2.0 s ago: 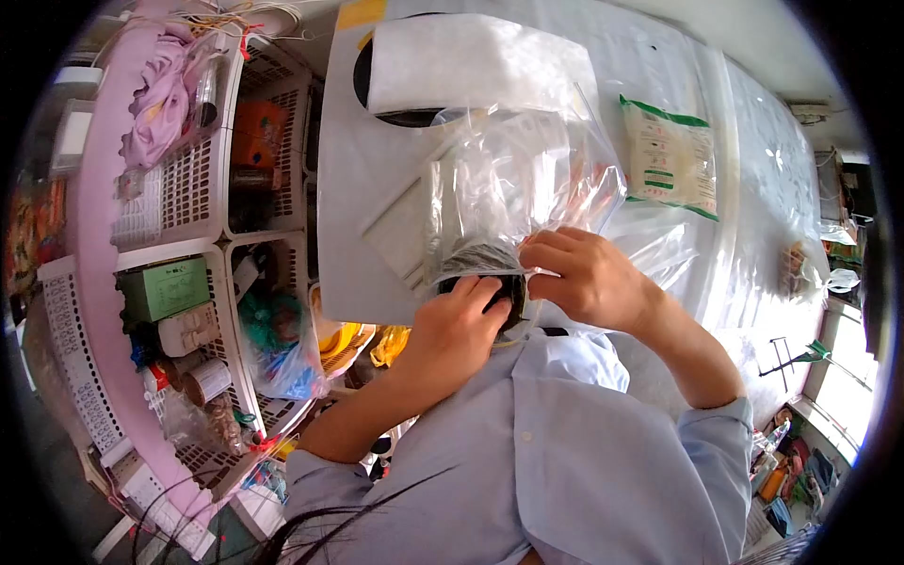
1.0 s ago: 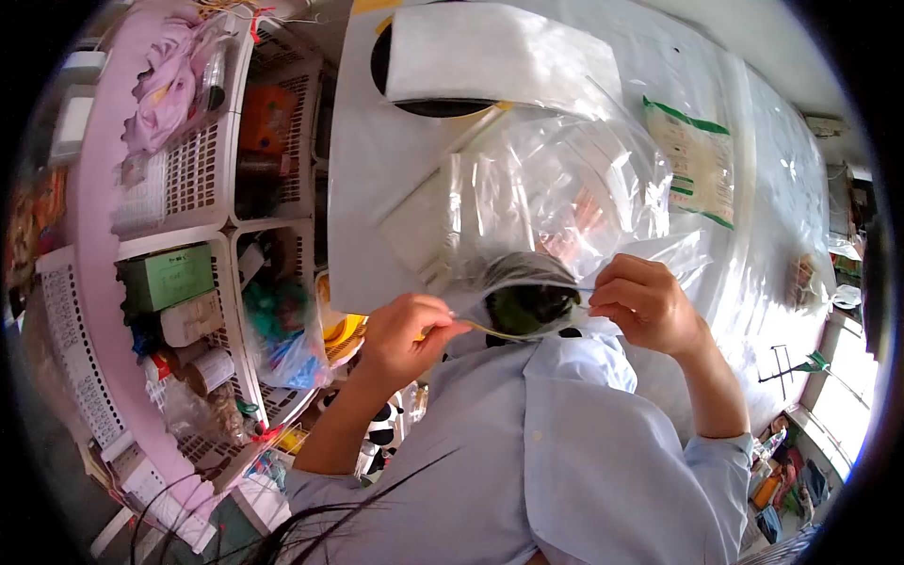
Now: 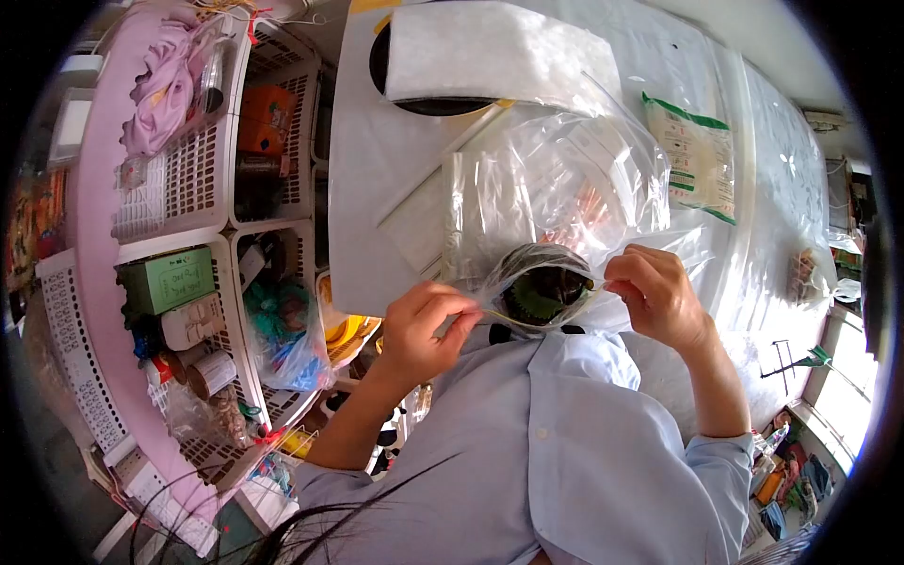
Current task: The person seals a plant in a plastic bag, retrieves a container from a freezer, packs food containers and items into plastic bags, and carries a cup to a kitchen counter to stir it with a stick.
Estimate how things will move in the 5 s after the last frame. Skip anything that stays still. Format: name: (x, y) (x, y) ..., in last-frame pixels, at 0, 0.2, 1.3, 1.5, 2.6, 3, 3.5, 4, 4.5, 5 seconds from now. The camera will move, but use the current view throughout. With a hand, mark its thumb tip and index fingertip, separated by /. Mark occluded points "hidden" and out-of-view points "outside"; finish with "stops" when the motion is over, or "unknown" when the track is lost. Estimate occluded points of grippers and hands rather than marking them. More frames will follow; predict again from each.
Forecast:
clear zip bag of green leaves: (541, 287) (537, 290) (507, 273) (503, 275) (523, 281) (520, 282) (516, 279) (518, 273) (517, 269) (525, 274)
left hand: (476, 314)/(471, 298) (480, 312)/(474, 306) (491, 313)/(488, 313) (492, 313)/(488, 314) (499, 310)/(494, 309) (492, 313)/(485, 311) (494, 310)/(495, 307) (500, 308)/(499, 305) (506, 300)/(496, 292) (511, 302)/(498, 300)
right hand: (609, 287)/(614, 274) (577, 333)/(571, 308) (518, 318)/(517, 310) (519, 321)/(519, 312) (550, 310)/(557, 306) (542, 313)/(550, 307) (536, 314)/(538, 311) (530, 315)/(532, 310) (531, 308)/(531, 297) (545, 302)/(546, 301)

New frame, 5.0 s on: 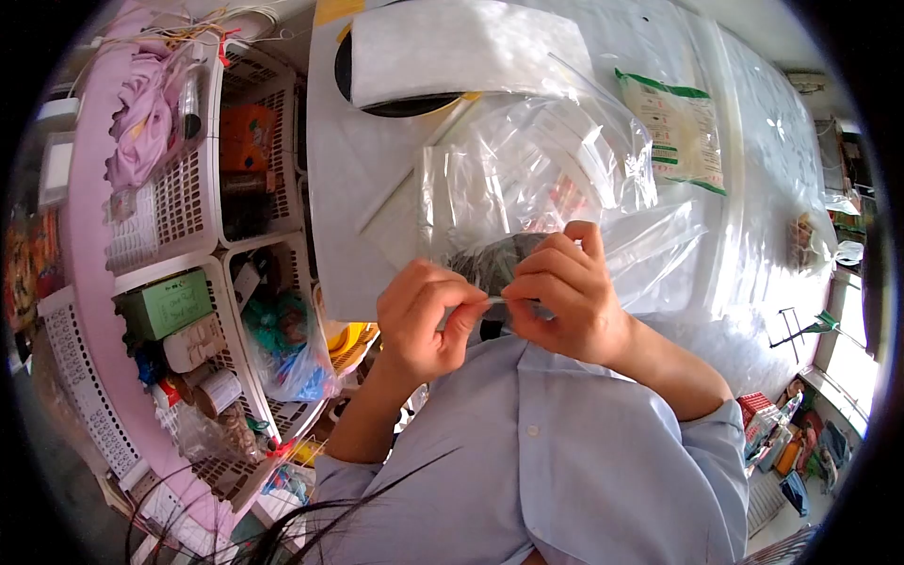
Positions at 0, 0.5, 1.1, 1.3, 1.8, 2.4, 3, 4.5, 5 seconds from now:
clear zip bag of green leaves: (497, 267) (514, 273) (513, 266) (506, 265) (498, 255) (503, 270) (508, 256) (508, 250) (512, 247)
left hand: (486, 297)/(472, 297) (469, 289)/(460, 285) (481, 280)/(475, 278) (484, 281)/(480, 278) (500, 288)/(484, 290) (469, 290)/(454, 291) (504, 281)/(497, 273) (517, 283)/(511, 281) (523, 276)/(517, 274)
right hand: (522, 294)/(520, 293) (548, 282)/(549, 279) (544, 280)/(545, 274) (540, 284)/(541, 274) (519, 285)/(520, 278) (572, 273)/(579, 266) (555, 274)/(560, 259) (539, 264)/(538, 273) (542, 272)/(542, 278)

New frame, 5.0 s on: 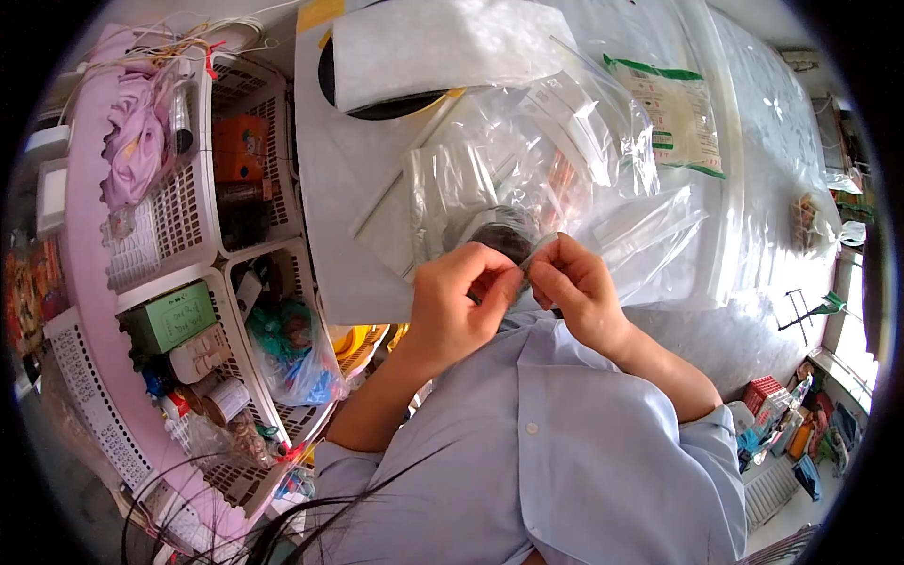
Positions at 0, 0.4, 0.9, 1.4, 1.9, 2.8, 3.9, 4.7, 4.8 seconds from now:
left hand: (514, 273)/(508, 272) (511, 274)/(501, 268) (503, 285)/(493, 281) (489, 290)/(482, 288) (484, 293)/(486, 287) (490, 275)/(482, 270) (507, 275)/(503, 273) (507, 278)/(501, 259) (506, 274)/(501, 255)
right hand: (533, 269)/(535, 274) (531, 271)/(532, 276) (533, 255)/(539, 226) (531, 252)/(531, 235) (521, 277)/(523, 268) (529, 245)/(533, 245) (522, 268)/(524, 270) (530, 275)/(529, 278) (530, 276)/(530, 279)

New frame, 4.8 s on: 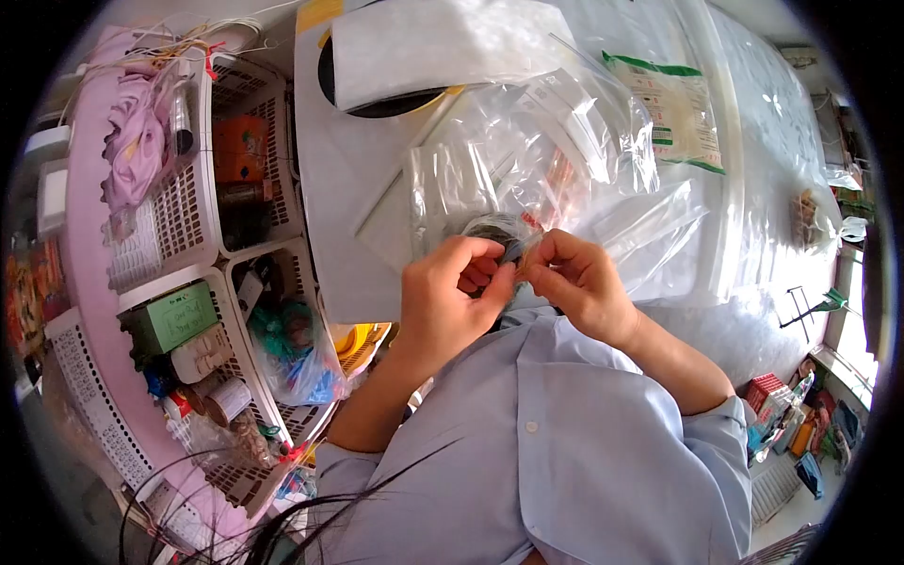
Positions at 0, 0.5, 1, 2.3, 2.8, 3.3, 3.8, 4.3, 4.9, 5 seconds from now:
clear zip bag of green leaves: (501, 243) (506, 256) (502, 255) (485, 260) (484, 274) (487, 271) (517, 283) (526, 288) (604, 349) (626, 351)
left hand: (507, 269)/(501, 251) (511, 257)/(499, 239) (503, 281)/(494, 262) (482, 292)/(473, 291) (467, 308)/(458, 303) (478, 306)/(475, 301) (452, 302)/(448, 298) (438, 298)/(425, 298) (557, 322)/(562, 316) (584, 306)/(585, 310)
right hand: (531, 271)/(531, 275) (529, 292)/(528, 289) (533, 250)/(532, 231) (518, 267)/(521, 260) (539, 240)/(542, 239) (520, 294)/(519, 260) (543, 278)/(558, 268) (559, 275)/(567, 266) (635, 330)/(659, 336) (659, 349)/(682, 340)

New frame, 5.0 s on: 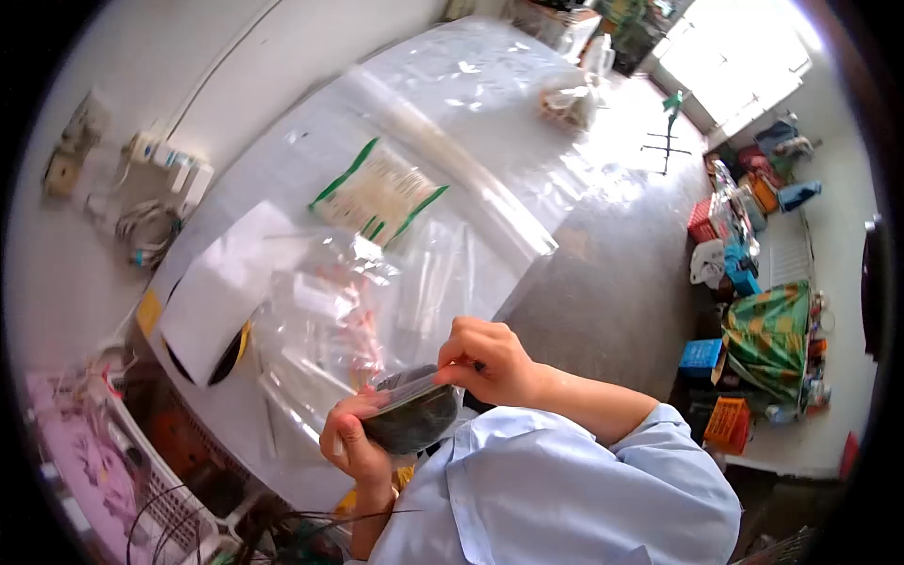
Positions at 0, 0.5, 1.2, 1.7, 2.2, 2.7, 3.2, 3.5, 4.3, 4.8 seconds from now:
clear zip bag of green leaves: (411, 410) (586, 276) (570, 221) (582, 246) (594, 250) (622, 203) (623, 196) (619, 196) (620, 171) (601, 183)
left hand: (340, 417)/(371, 409) (599, 283)/(543, 246) (579, 227)/(547, 216) (597, 250)/(562, 258) (613, 247)/(581, 268) (636, 212)/(604, 216) (637, 207)/(602, 204) (634, 210)/(598, 209) (606, 181)/(602, 183) (596, 189)/(592, 192)
right hand: (439, 385)/(451, 361) (591, 255)/(576, 256) (619, 185)/(611, 190) (595, 157)/(587, 161) (590, 159)/(579, 166) (644, 180)/(593, 180) (638, 180)/(605, 171) (635, 178)/(605, 170) (627, 153)/(617, 148) (613, 175)/(613, 173)

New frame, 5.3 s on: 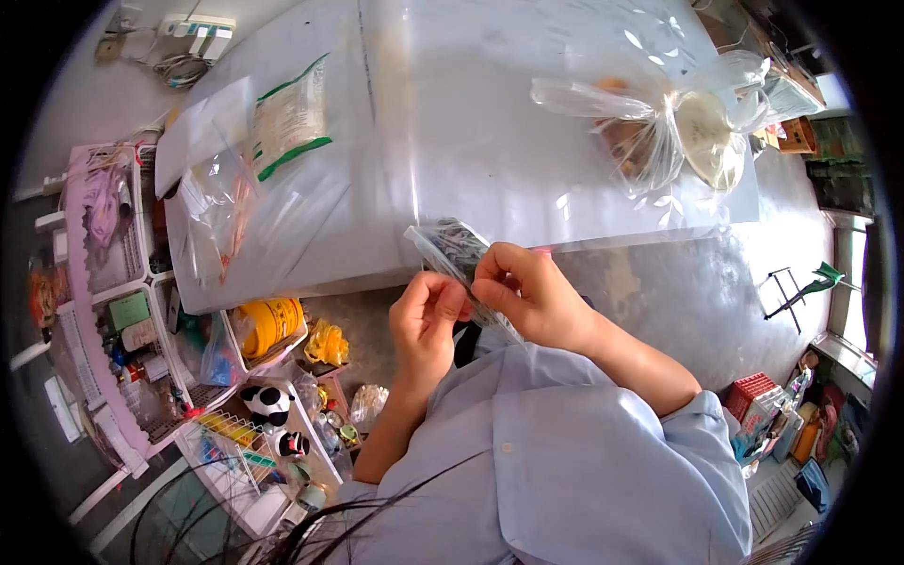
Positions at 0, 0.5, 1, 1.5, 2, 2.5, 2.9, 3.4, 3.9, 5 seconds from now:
clear zip bag of green leaves: (462, 266) (475, 261) (475, 263) (476, 268) (477, 260) (479, 258) (489, 263) (506, 286) (516, 261) (506, 246)
left hand: (456, 286)/(461, 294) (456, 275)/(464, 282) (441, 236)/(436, 227) (438, 227)/(433, 225) (458, 252)/(432, 207) (518, 289)/(489, 245) (529, 285)/(495, 255) (516, 276)/(507, 244) (507, 231)/(490, 225) (531, 258)/(525, 244)
right hand: (481, 294)/(489, 290) (503, 234)/(504, 236) (489, 262)/(497, 223) (476, 266)/(495, 230) (499, 244)/(506, 239) (500, 241)/(507, 239) (506, 238)/(512, 237) (515, 215)/(511, 216) (492, 203)/(490, 195) (485, 187)/(486, 184)

